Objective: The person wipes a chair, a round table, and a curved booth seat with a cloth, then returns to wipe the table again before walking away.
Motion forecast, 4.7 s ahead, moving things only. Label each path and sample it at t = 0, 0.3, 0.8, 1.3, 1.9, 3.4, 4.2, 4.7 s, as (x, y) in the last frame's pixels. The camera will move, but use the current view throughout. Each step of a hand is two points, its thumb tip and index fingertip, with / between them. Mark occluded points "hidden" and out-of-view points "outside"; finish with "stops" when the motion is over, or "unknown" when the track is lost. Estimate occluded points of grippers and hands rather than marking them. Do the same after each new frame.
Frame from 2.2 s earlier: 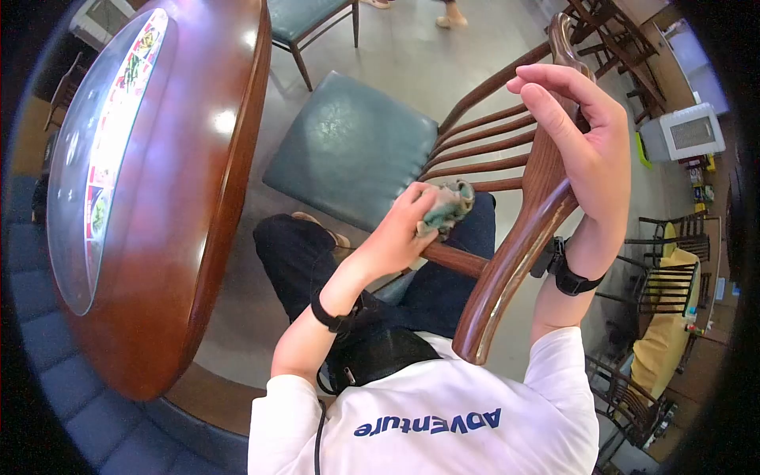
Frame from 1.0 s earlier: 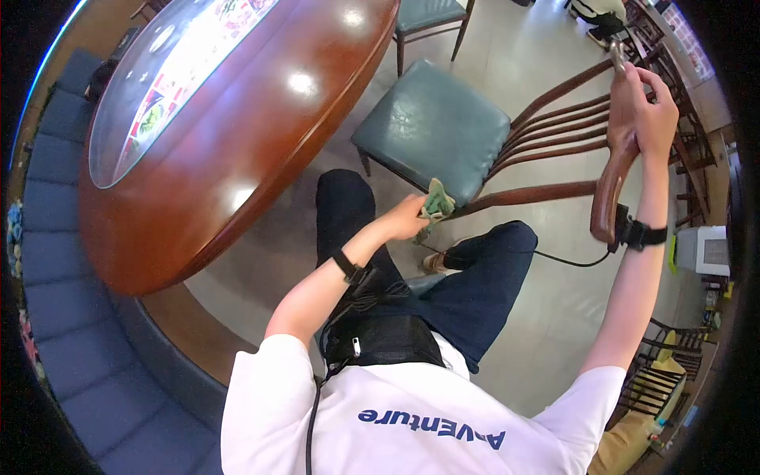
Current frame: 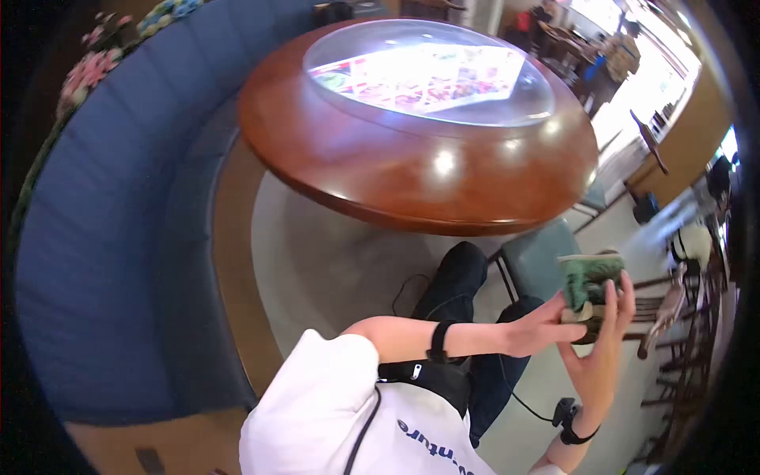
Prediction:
green cleaning cloth: (590, 291) (511, 280) (511, 261) (302, 185) (243, 86) (320, 91) (298, 71) (317, 38)
left hand: (578, 333)/(594, 288) (532, 328)/(531, 268) (503, 300)/(502, 262) (279, 256)/(277, 254) (218, 409)/(221, 410) (253, 89)/(260, 83) (294, 74)/(307, 65) (320, 38)/(322, 29)
right hand: (571, 333)/(611, 281) (519, 317)/(525, 263) (524, 272)/(520, 231) (318, 199)/(303, 173) (252, 91)/(248, 75) (310, 101)/(322, 88) (283, 80)/(289, 82) (282, 76)/(284, 76)

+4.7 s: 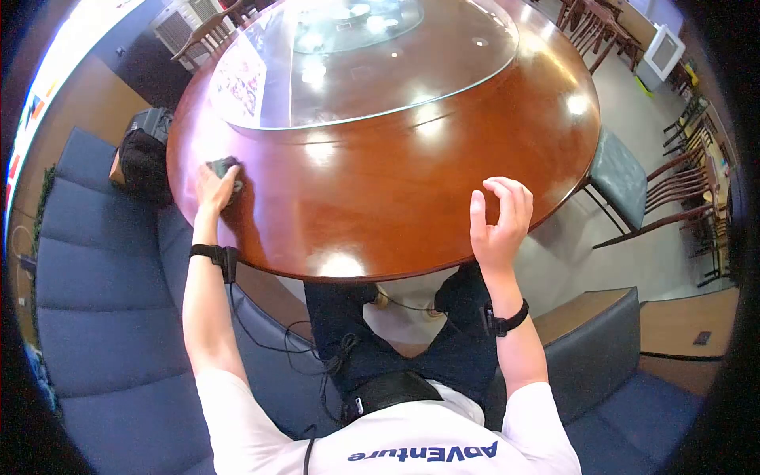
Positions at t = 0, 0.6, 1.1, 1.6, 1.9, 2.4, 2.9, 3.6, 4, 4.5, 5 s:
green cleaning cloth: (226, 176) (484, 140) (548, 152) (256, 204) (207, 196) (326, 215) (528, 172) (279, 173) (202, 153) (215, 141) (295, 152)
left hand: (236, 167)/(207, 164) (487, 155)/(483, 111) (550, 166)/(547, 138) (261, 214)/(244, 186) (210, 193)/(190, 190) (326, 229)/(317, 193) (519, 181)/(529, 153) (276, 179)/(268, 150) (201, 153)/(189, 143) (215, 139)/(205, 131) (293, 158)/(285, 133)
right hand: (479, 193)/(489, 186) (501, 217)/(512, 201) (523, 212)/(536, 200) (530, 209)/(535, 194) (524, 204)/(528, 194) (510, 204)/(514, 194) (514, 203)/(526, 193) (513, 202)/(513, 193) (517, 204)/(515, 198) (509, 208)/(505, 203) (491, 198)/(494, 201)

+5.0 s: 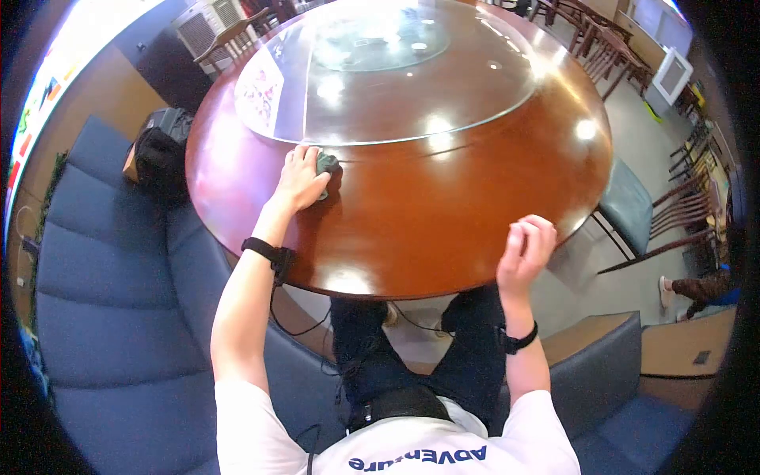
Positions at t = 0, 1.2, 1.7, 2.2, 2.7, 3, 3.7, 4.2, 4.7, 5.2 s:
green cleaning cloth: (324, 169) (438, 248) (239, 248) (201, 227) (301, 296) (445, 335) (527, 279) (618, 169) (594, 213) (483, 287)
left hand: (322, 174)/(315, 148) (430, 278)/(444, 243) (240, 256)/(228, 234) (197, 218)/(200, 212) (305, 289)/(281, 282) (439, 341)/(437, 306) (417, 259)/(419, 236) (400, 239)/(394, 228) (442, 246)/(423, 232) (415, 277)/(413, 271)
right hand: (516, 226)/(518, 229) (541, 237)/(544, 231) (533, 230)/(536, 230) (532, 228)/(534, 231) (529, 233)/(538, 231) (440, 363)/(450, 323) (515, 278)/(540, 268) (618, 155)/(621, 160) (594, 212)/(601, 207) (474, 300)/(497, 285)

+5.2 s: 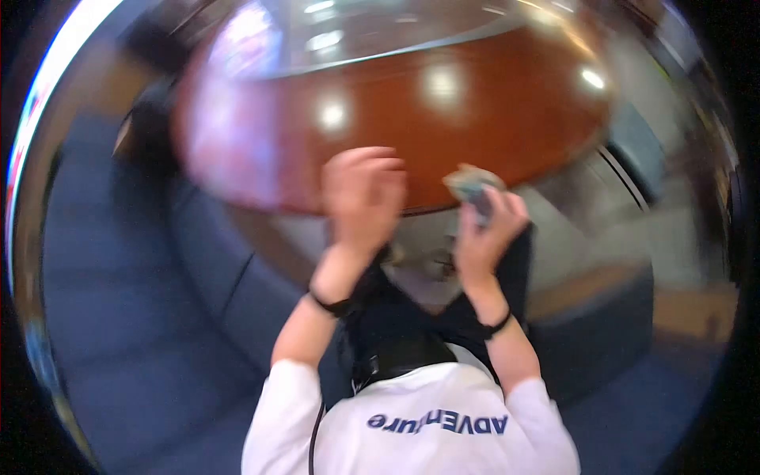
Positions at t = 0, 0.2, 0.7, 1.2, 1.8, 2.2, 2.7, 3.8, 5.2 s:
green cleaning cloth: (475, 190) (373, 274) (274, 349) (256, 331) (311, 305) (236, 313) (309, 386) (292, 303) (266, 291)
left hand: (394, 173)/(391, 165) (378, 275)/(363, 258) (281, 344)/(258, 333) (267, 332)/(249, 324) (323, 316)/(310, 299) (245, 316)/(230, 308) (317, 386)/(301, 381) (303, 311)/(287, 297) (275, 293)/(259, 288)
right hand: (467, 207)/(491, 187) (373, 270)/(375, 243) (286, 345)/(270, 326) (362, 271)/(361, 270) (375, 265)/(375, 264) (378, 265)/(378, 262) (386, 267)/(386, 267) (393, 265)/(394, 262) (396, 267)/(398, 262)

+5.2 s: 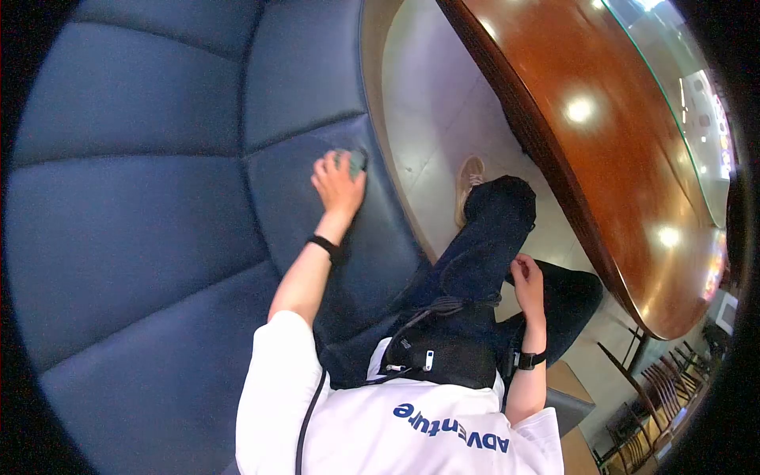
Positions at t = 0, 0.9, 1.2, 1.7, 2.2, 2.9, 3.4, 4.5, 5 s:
green cleaning cloth: (351, 164) (327, 190) (501, 225) (601, 405) (492, 426) (554, 405) (502, 402) (529, 421) (554, 417)
left hand: (360, 173)/(347, 155) (334, 193)/(315, 183) (504, 233)/(510, 207) (582, 358)/(605, 343) (577, 317)/(584, 309) (591, 323)/(593, 318) (580, 341)/(581, 338) (583, 353)/(582, 350) (579, 356)/(580, 355)
right hand: (512, 264)/(513, 257) (537, 289)/(538, 280) (557, 312)/(572, 286) (593, 400)/(619, 401) (489, 420)/(499, 428) (548, 406)/(560, 407) (492, 402)/(511, 399) (520, 421)/(535, 421) (552, 415)/(558, 419)

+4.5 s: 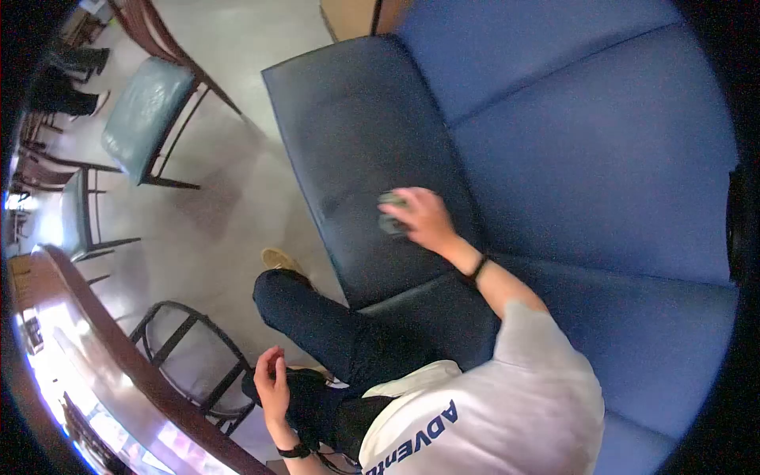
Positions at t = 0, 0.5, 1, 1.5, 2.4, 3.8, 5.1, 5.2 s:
green cleaning cloth: (394, 211) (352, 179) (358, 130) (406, 274) (337, 50) (332, 208) (425, 179) (421, 160)
left hand: (278, 360)/(276, 350) (291, 389)/(288, 381) (253, 381)/(251, 374) (284, 383)/(277, 374) (288, 397)/(279, 391) (297, 440)/(284, 442) (262, 422)/(263, 422) (261, 423)/(259, 423)
right hand: (408, 221)/(386, 207) (353, 184)/(347, 167) (364, 144)/(350, 117) (418, 280)/(393, 282) (336, 56)/(336, 37) (338, 223)/(332, 211) (428, 186)/(426, 169) (422, 163)/(423, 147)

